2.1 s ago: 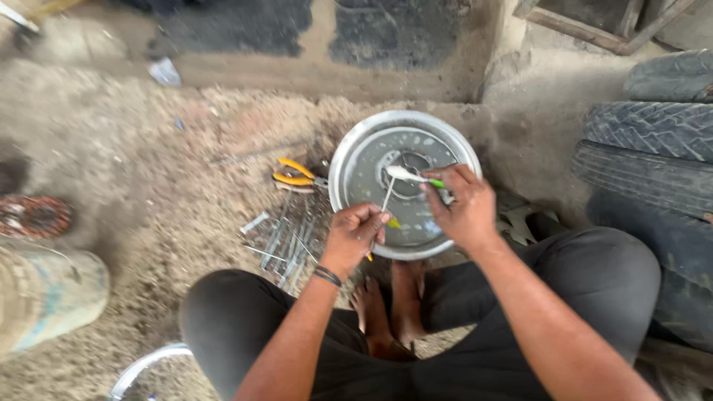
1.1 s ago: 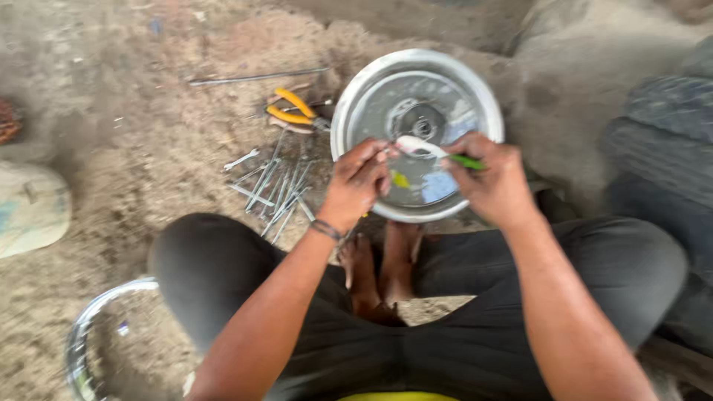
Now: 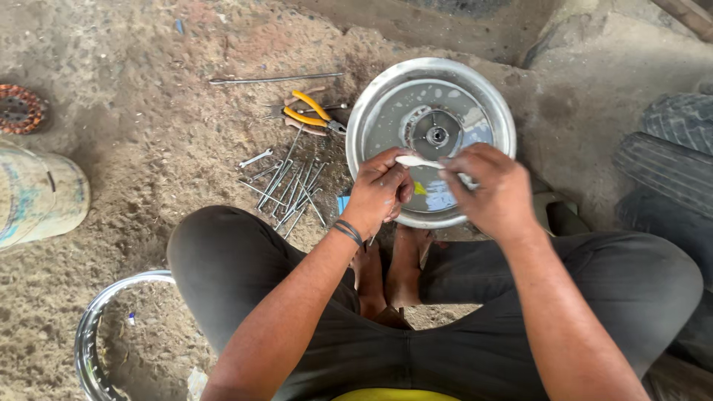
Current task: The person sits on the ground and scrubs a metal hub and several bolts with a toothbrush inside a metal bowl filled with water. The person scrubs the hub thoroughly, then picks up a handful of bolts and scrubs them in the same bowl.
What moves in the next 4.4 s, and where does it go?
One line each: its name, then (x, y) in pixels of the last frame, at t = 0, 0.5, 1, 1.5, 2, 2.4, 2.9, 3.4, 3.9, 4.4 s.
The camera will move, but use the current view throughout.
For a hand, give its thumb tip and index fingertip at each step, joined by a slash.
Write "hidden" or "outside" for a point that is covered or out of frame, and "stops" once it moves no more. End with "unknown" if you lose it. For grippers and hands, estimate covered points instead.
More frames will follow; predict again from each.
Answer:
green and white toothbrush: (443, 166) (462, 166) (450, 170) (473, 163) (465, 161) (459, 180) (426, 143) (440, 173) (432, 147) (449, 148)
single thin metal spoke bolt: (387, 198) (388, 202) (394, 194) (391, 186) (384, 170) (381, 178) (388, 167) (389, 160) (401, 145) (395, 140)
left hand: (407, 163)/(420, 160) (402, 166)/(417, 169) (403, 175)/(419, 177) (409, 176)/(419, 179) (396, 169)/(407, 168) (381, 162)/(383, 163) (380, 153)/(383, 154) (384, 148)/(389, 148) (392, 134)/(397, 137) (375, 123)/(373, 121)
right hand: (451, 172)/(456, 167) (470, 169)/(477, 165) (456, 173)/(463, 170) (476, 168)/(484, 162) (462, 166)/(471, 162) (448, 175)/(446, 181) (410, 151)/(405, 146) (430, 169)/(424, 168) (420, 158)/(428, 153) (433, 160)/(434, 159)

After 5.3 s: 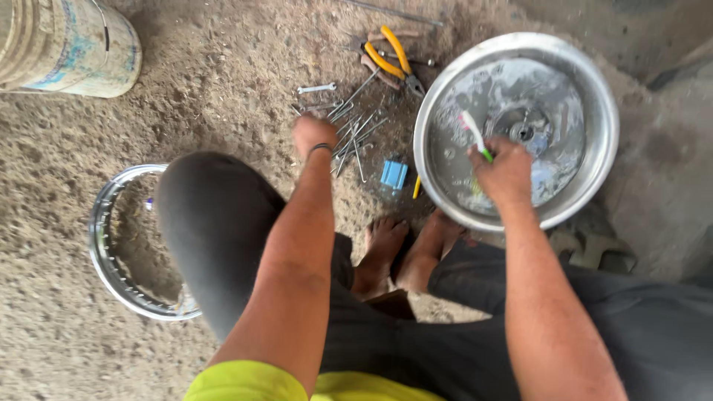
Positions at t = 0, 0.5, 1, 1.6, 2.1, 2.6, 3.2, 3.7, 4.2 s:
green and white toothbrush: (481, 146) (466, 142) (465, 144) (467, 143) (471, 144) (469, 148) (469, 148) (476, 146) (494, 150)
bunch of thin metal spoke bolts: (348, 136) (345, 136) (351, 147) (349, 145) (354, 196) (359, 203) (346, 183) (358, 96) (366, 103)
left hand: (329, 121)/(314, 122) (324, 127)/(308, 120) (346, 157)/(330, 139) (346, 152)/(337, 142) (340, 198)/(343, 187) (350, 204)/(348, 192) (344, 180)/(340, 182) (347, 108)/(336, 98) (360, 108)/(355, 103)
right hand: (470, 149)/(479, 146) (457, 146)/(461, 142) (454, 149)/(464, 145) (456, 150)/(463, 148) (463, 150)/(470, 149) (460, 151)/(467, 148) (461, 151)/(469, 150) (466, 150)/(473, 148) (482, 147)/(474, 147)

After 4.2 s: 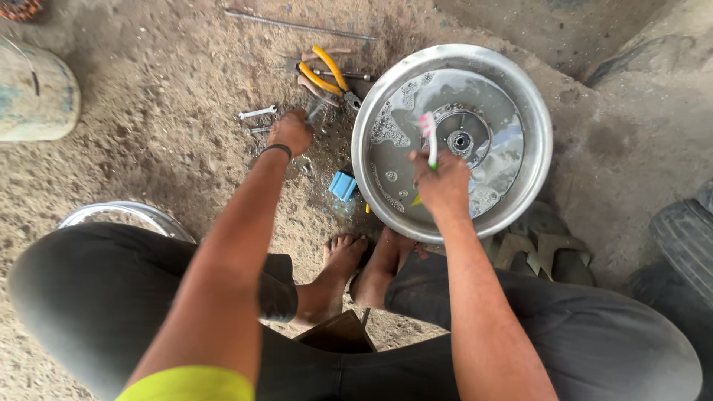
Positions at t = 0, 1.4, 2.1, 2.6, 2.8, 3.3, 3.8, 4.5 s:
green and white toothbrush: (432, 159) (459, 185) (496, 179) (503, 178) (512, 172) (522, 170) (512, 167) (489, 169)
bunch of thin metal spoke bolts: (302, 125) (375, 182) (395, 197) (396, 193) (397, 198) stops
left hand: (309, 127)/(306, 122) (401, 174)/(412, 140) (434, 184)/(448, 163) (427, 180)/(438, 163) (429, 182)/(434, 176) (430, 191)/(450, 167) (432, 193)/(443, 180) (436, 191)/(438, 184)
right hand: (418, 158)/(413, 158) (460, 195)/(461, 180) (498, 184)/(503, 178) (505, 183)/(506, 176) (488, 178)/(494, 163) (525, 159)/(523, 164) (514, 153)/(526, 158) (490, 158)/(486, 159)

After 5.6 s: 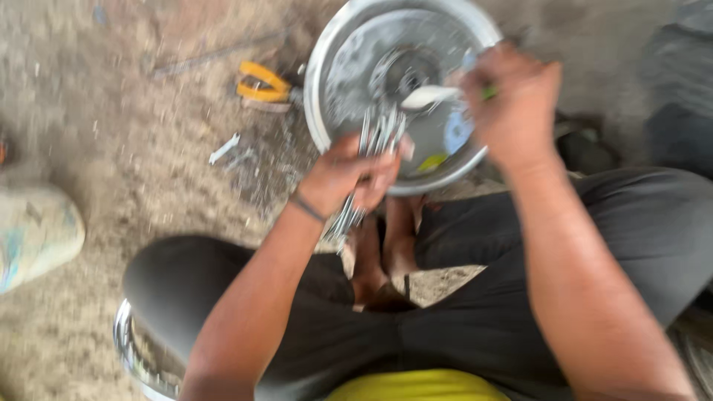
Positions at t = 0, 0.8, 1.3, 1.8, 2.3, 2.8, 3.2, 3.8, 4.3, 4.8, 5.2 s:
green and white toothbrush: (462, 94) (373, 177) (380, 162) (373, 169) (392, 158) (380, 160) (387, 118) (398, 134) (445, 131) (426, 113) (432, 120)
bunch of thin metal spoke bolts: (364, 173) (305, 130) (303, 131) (305, 125) (303, 128) (312, 123) (315, 112) (306, 107) (366, 135) (365, 129) (368, 122)
left hand: (387, 156)/(402, 154) (293, 84)/(321, 82) (275, 79)/(308, 81) (258, 75)/(302, 80) (244, 73)/(294, 67) (292, 92)/(306, 107) (305, 93)/(322, 101) (301, 86)/(314, 87) (371, 114)/(370, 120) (373, 106)/(375, 116) (380, 99)/(383, 103)
right hand: (463, 79)/(474, 86) (352, 184)/(359, 184) (391, 139)/(392, 142) (382, 146)/(386, 146) (388, 133)/(390, 136) (352, 177)/(362, 136) (372, 129)/(371, 142) (401, 121)/(404, 132) (431, 139)/(430, 140) (411, 118)/(405, 122) (417, 120)/(411, 127)

